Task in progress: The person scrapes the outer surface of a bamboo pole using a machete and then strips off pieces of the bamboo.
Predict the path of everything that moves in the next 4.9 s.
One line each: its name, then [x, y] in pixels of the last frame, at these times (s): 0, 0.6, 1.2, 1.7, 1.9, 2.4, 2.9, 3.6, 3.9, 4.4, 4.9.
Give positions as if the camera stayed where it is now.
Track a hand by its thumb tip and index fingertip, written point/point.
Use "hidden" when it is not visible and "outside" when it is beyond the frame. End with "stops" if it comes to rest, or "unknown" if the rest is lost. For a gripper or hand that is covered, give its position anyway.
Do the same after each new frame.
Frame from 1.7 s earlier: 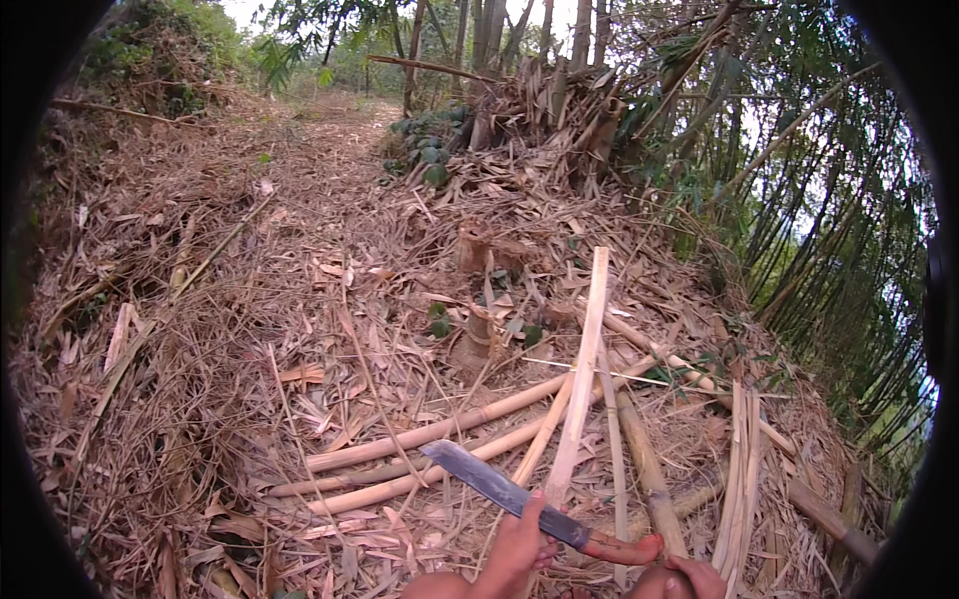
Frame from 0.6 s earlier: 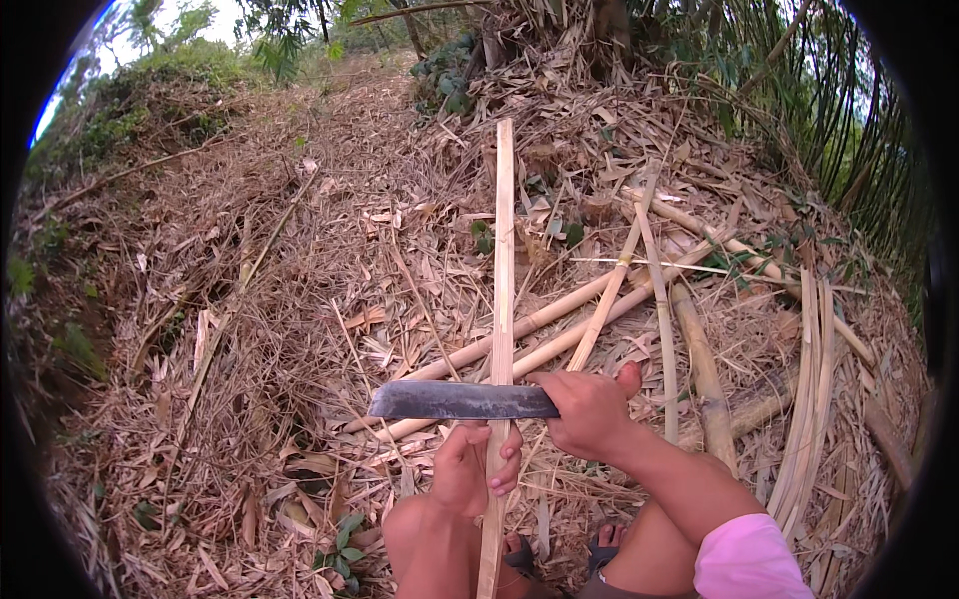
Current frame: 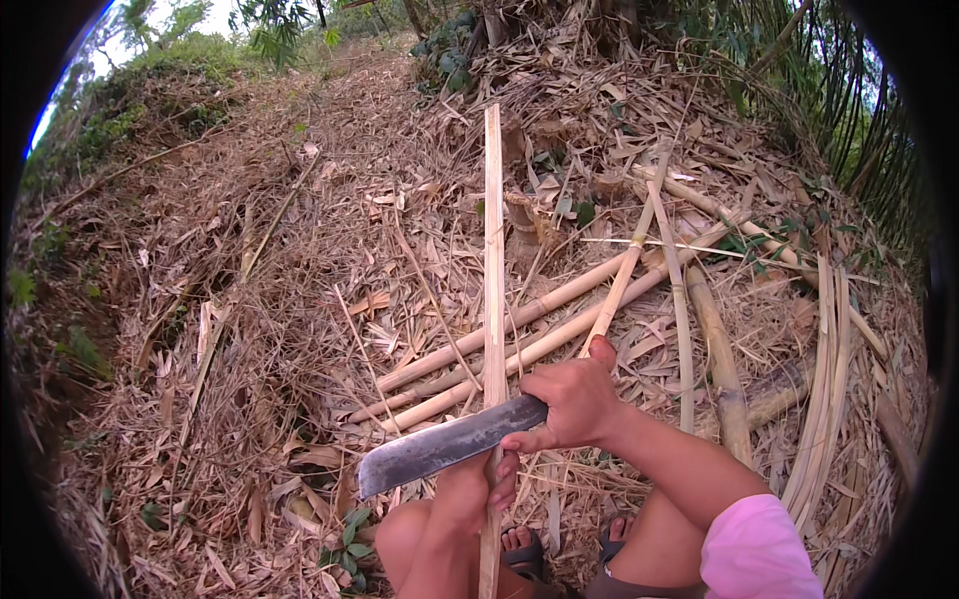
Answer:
machete with red-brown handle: [494, 427] [534, 289] [567, 277] [567, 258] [644, 254] [642, 244] [489, 423] [478, 435] [478, 435] [478, 433] [483, 420]
split bamboo strip: [494, 344] [500, 361] [533, 395] [531, 374] [576, 386] [508, 335] [494, 342] [480, 339] [479, 339] [477, 338] [477, 357]
left hand: [489, 430]/[507, 444] [491, 434]/[510, 455] [513, 462]/[527, 485] [496, 489]/[510, 506] [531, 508]/[546, 529] [492, 436]/[515, 452] [488, 433]/[502, 428] [478, 434]/[501, 455] [484, 439]/[503, 459] [484, 441]/[500, 450] [476, 430]/[491, 466]
right hand: [505, 449]/[538, 399] [549, 324]/[585, 328] [573, 296]/[596, 311] [580, 280]/[595, 296] [637, 259]/[647, 280] [652, 257]/[615, 298] [501, 447]/[542, 419] [492, 455]/[537, 422] [490, 456]/[533, 425] [492, 446]/[537, 417] [492, 440]/[540, 404]

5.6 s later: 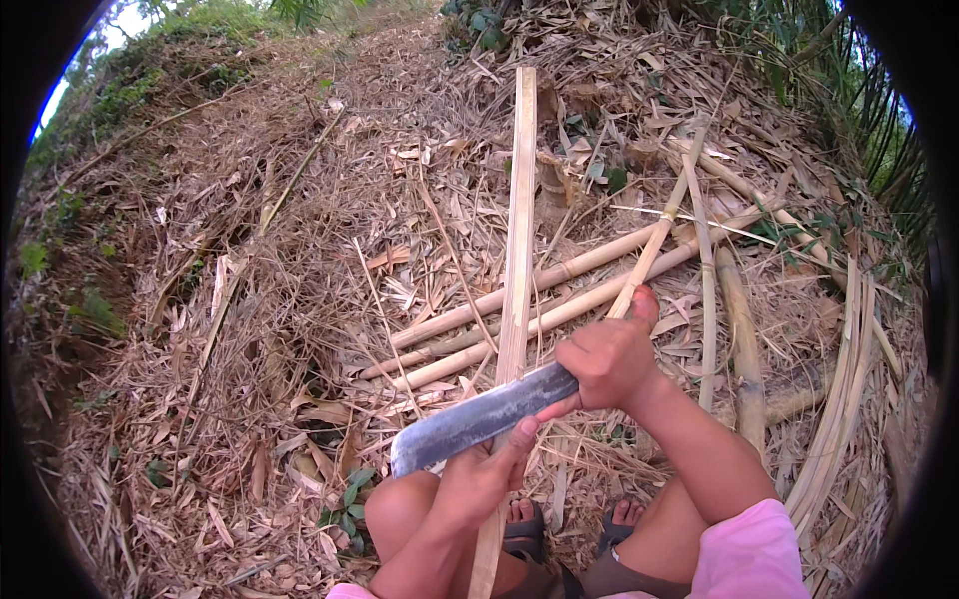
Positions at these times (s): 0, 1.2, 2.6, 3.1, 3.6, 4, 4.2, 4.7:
machete with red-brown handle: [524, 397] [679, 213] [590, 349] [576, 346] hidden hidden hidden [571, 365]
split bamboo strip: [514, 332] [536, 331] [535, 378] [546, 372] [530, 419] [547, 415] [569, 410] [553, 384]
left hand: [527, 414]/[529, 450] [517, 431]/[536, 445] [521, 424]/[533, 434] [544, 423]/[557, 433] [533, 426]/[544, 440] [548, 416]/[558, 424] [568, 411]/[577, 427] [540, 392]/[552, 420]
right hand: [535, 414]/[581, 362] [691, 242]/[677, 288] [593, 360]/[638, 325] [579, 363]/[623, 332] [644, 297]/[674, 323] [667, 335]/[685, 386] [661, 349]/[685, 411] [567, 385]/[622, 373]

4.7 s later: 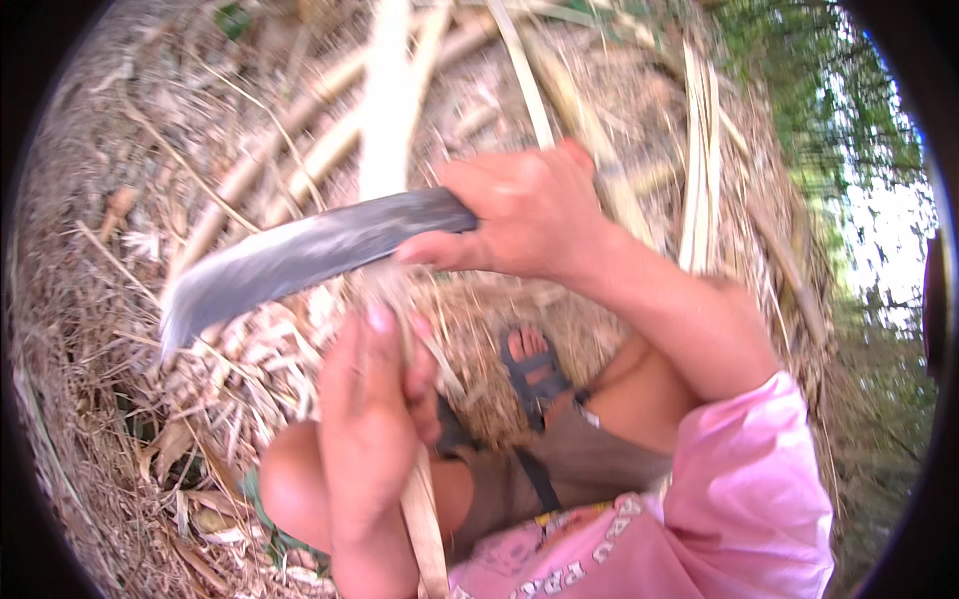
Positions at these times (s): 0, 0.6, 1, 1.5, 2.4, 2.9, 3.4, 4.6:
machete with red-brown handle: [393, 225] [493, 7] outside outside [558, 1] outside [530, 40] [351, 370]
split bamboo strip: [384, 277] [446, 183] [458, 194] [408, 217] [381, 198] [412, 155] [430, 197] [308, 259]
left hand: [372, 305]/[416, 335] [445, 340]/[474, 352] [452, 395]/[462, 408] [443, 400]/[452, 408] [396, 381]/[425, 370] [410, 334]/[435, 338] [370, 360]/[499, 386] [380, 394]/[395, 391]
right hand: [406, 265]/[475, 202] [514, 24]/[554, 37] [505, 23]/[548, 27] outside/[513, 11] outside/[518, 34] [513, 7]/[454, 68] [430, 75]/[434, 123] [372, 362]/[425, 249]

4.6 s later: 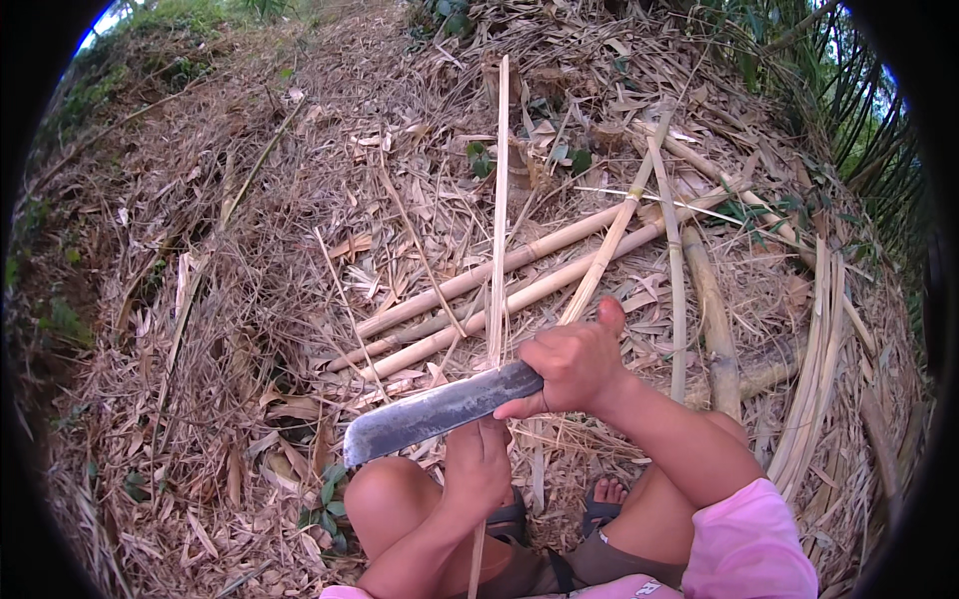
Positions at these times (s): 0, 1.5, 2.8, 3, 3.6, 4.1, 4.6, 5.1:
machete with red-brown handle: [487, 394] [547, 262] [604, 179] [517, 238] [463, 378] [459, 368] [500, 327] [592, 203]
split bamboo strip: [496, 332] [511, 334] [489, 370] [447, 341] [462, 313] [462, 327] [469, 351] [534, 354]
left hand: [494, 409]/[500, 425] [504, 449]/[494, 464] [461, 525]/[470, 544] [426, 438]/[460, 467] [463, 392]/[475, 428] [463, 404]/[475, 423] [469, 422]/[469, 439] [503, 449]/[496, 457]
right hand: [500, 392]/[553, 357] [567, 272]/[594, 273] [621, 200]/[624, 238] [539, 261]/[554, 278] [472, 398]/[519, 350] [478, 366]/[521, 336] [516, 326]/[553, 298] [595, 232]/[621, 250]

